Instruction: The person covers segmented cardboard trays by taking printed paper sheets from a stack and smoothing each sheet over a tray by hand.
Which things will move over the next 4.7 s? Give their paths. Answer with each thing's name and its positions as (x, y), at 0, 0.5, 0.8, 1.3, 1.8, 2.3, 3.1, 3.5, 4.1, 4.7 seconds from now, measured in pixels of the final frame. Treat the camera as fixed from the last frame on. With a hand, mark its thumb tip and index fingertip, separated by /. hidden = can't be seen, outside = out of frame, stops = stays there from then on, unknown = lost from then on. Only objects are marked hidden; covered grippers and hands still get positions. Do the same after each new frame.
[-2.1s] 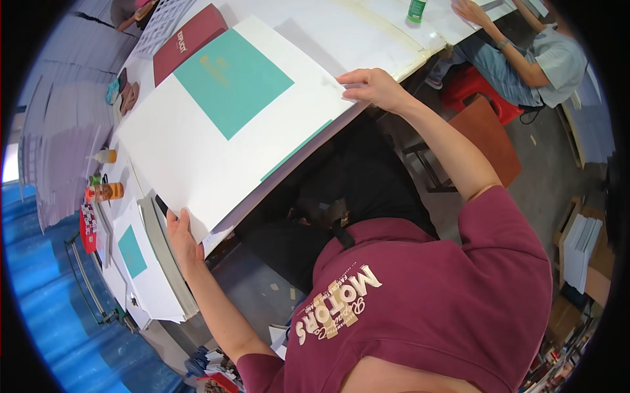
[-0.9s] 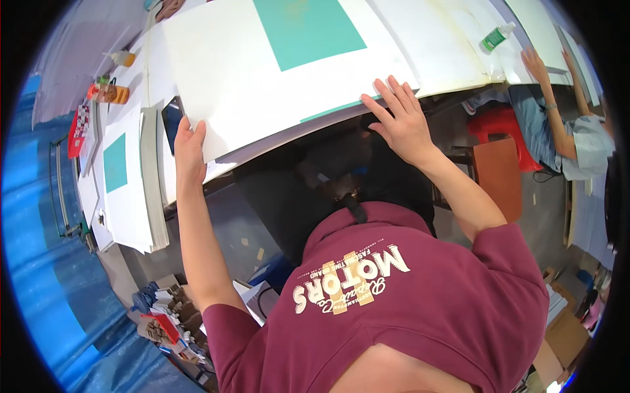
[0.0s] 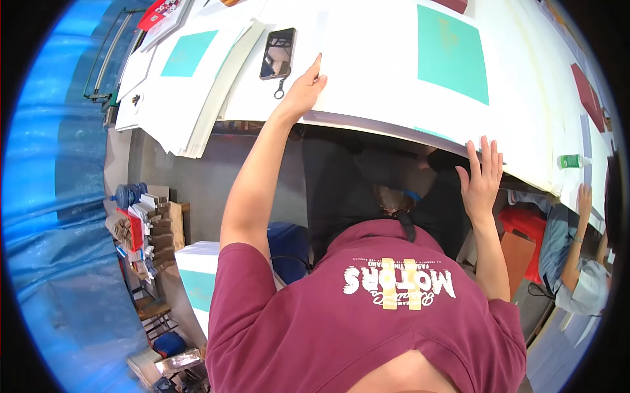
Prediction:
left hand: (326, 77)/(319, 57) (324, 78)/(319, 59) (327, 79)/(320, 61) (328, 79)/(324, 56) (332, 81)/(327, 57) (334, 83)/(322, 58) (334, 83)/(318, 57) (331, 86)/(315, 60) (331, 80)/(315, 60) (407, 42)/(386, 1)
right hand: (462, 167)/(470, 142) (459, 169)/(472, 142) (461, 173)/(478, 145) (489, 94)/(501, 82) (477, 49)/(490, 42) (453, 38)/(471, 30) (337, 18)/(344, 1) (326, 81)/(323, 49) (369, 172)/(383, 116) (528, 118)/(538, 117)

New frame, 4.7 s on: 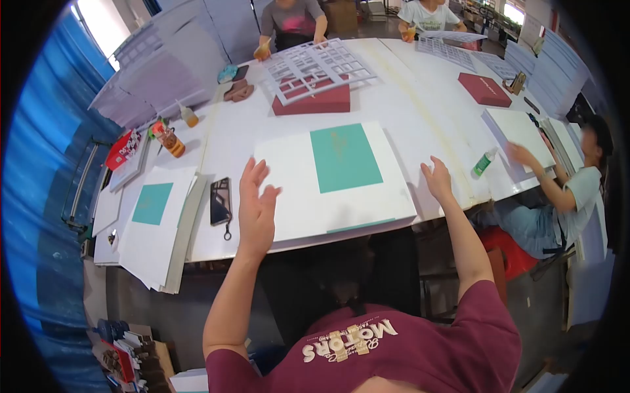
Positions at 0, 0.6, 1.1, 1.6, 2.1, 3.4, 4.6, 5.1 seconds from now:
segmented lavender cardboard tray: (317, 69) (317, 69) (317, 69) (317, 69) (317, 69) (321, 94) (327, 176) (320, 176)
left hand: (273, 188)/(261, 161) (104, 392)/(56, 84) (111, 361)/(65, 170) (89, 342)/(56, 240) (160, 229)/(160, 180) (235, 212)/(236, 212) stops
right hand: (422, 166)/(432, 157) (417, 170)/(431, 159) (418, 170)/(432, 160) (417, 170)/(430, 160) (419, 170)/(430, 161) (339, 115)/(332, 106) (359, 231)/(348, 223) (349, 222)/(338, 216)

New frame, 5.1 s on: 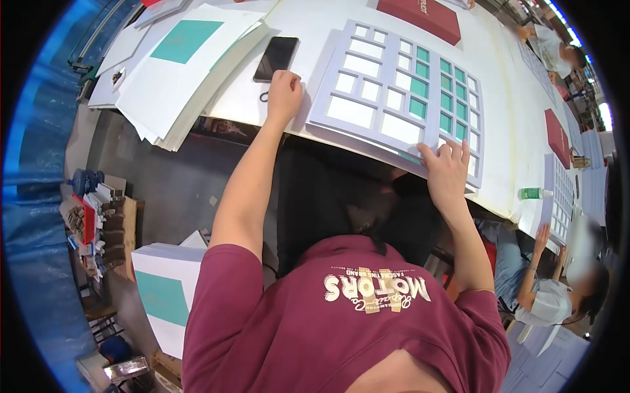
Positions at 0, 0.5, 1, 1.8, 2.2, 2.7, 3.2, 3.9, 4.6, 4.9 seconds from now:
segmented lavender cardboard tray: (408, 93) (420, 98) (419, 107) (413, 99) stops
white printed sheet with teal panel: (182, 64) (182, 64) (182, 64) (182, 64) (182, 64) (182, 64) (187, 58) (177, 45) (181, 78) (184, 76)
left hand: (297, 82)/(298, 80) (298, 83)/(299, 79) (296, 104)/(297, 97) (313, 128)/(303, 120) (300, 113)/(291, 102) (193, 76)/(176, 68) (181, 107)/(179, 108) (164, 81)/(154, 87) (150, 146)/(138, 153) (157, 148)/(163, 148)
right hand: (430, 159)/(423, 146) (432, 163)/(427, 147) (474, 197)/(497, 188) (471, 193)/(480, 188) (491, 188)/(495, 180) (489, 150)/(504, 151) (491, 151)/(504, 152) unknown

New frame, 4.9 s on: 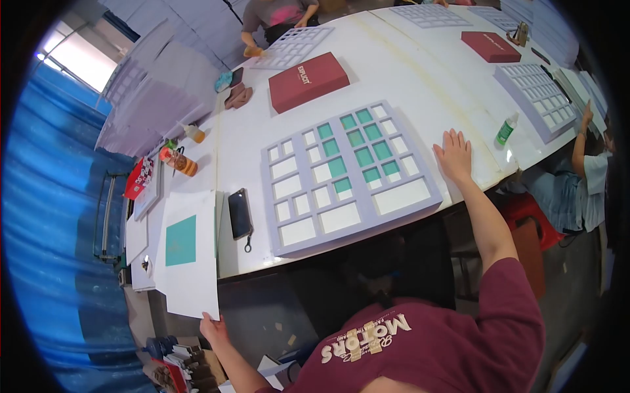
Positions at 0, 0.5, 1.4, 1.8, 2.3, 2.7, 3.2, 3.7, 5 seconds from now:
white printed sheet with teal panel: (192, 253) (189, 254) (271, 173) (323, 168) (334, 170) (333, 170) (332, 172) (331, 176) (323, 185)
left hand: (200, 311)/(205, 309) (203, 314)/(205, 309) (233, 258)/(229, 248) (257, 233)/(255, 222) (265, 223)/(263, 212) (265, 224)/(264, 213) (265, 226)/(261, 213) (268, 226)/(266, 217) (274, 229)/(266, 215)
right hand: (437, 147)/(448, 133) (437, 147)/(449, 133) (411, 150)/(403, 145) (431, 173)/(427, 160) (436, 189)/(431, 174) (435, 190)/(431, 175) (436, 190)/(438, 173) (434, 199)/(425, 192) (404, 240)/(395, 209)

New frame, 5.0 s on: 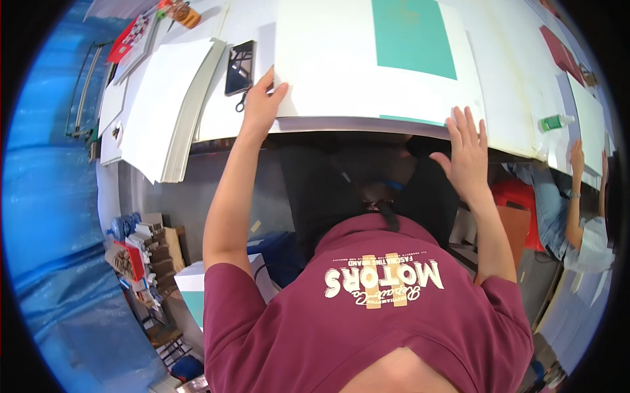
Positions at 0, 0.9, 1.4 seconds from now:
right hand: (438, 154)/(448, 116) (370, 155)/(365, 113) (466, 96)/(484, 83)

